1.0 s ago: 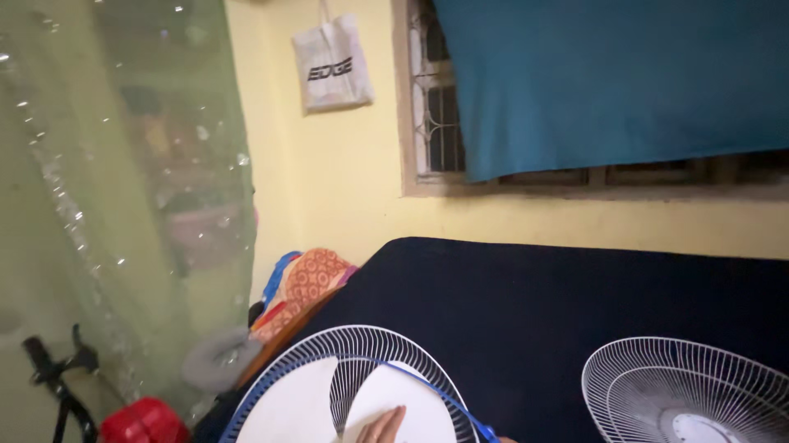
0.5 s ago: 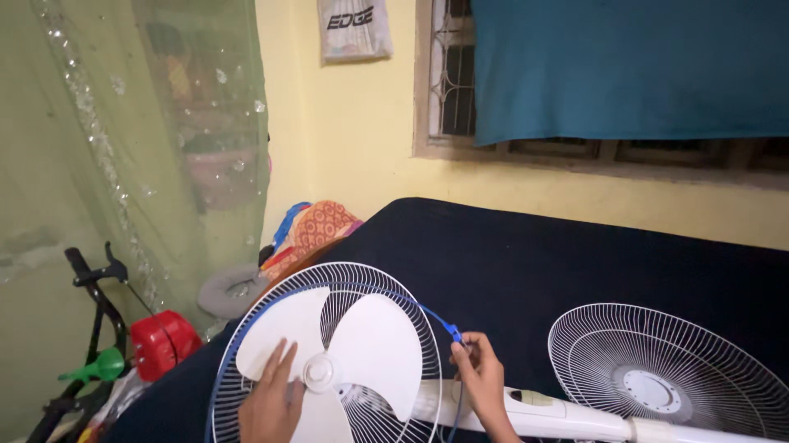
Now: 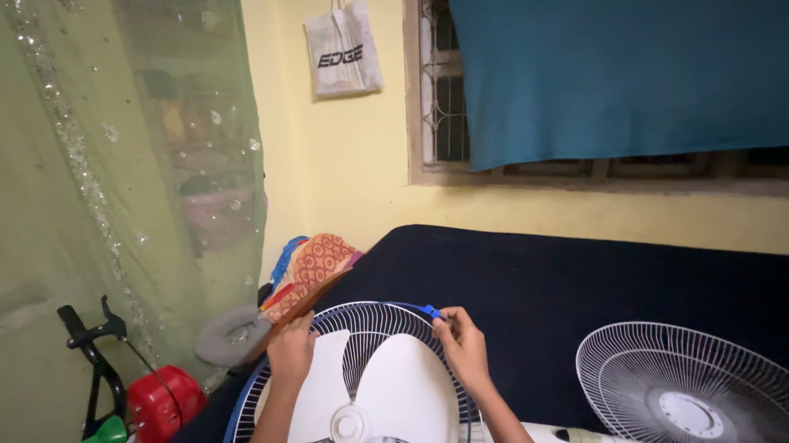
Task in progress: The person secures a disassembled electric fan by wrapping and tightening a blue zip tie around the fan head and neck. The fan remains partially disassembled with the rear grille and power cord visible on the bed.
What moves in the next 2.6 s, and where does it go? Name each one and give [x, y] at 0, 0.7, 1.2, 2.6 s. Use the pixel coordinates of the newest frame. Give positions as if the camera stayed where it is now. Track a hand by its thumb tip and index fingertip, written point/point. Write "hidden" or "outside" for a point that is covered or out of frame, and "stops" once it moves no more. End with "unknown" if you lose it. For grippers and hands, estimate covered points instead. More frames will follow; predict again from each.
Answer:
left hand: [316, 332]/[310, 314] [304, 320]/[310, 314] [302, 327]/[307, 322] unknown

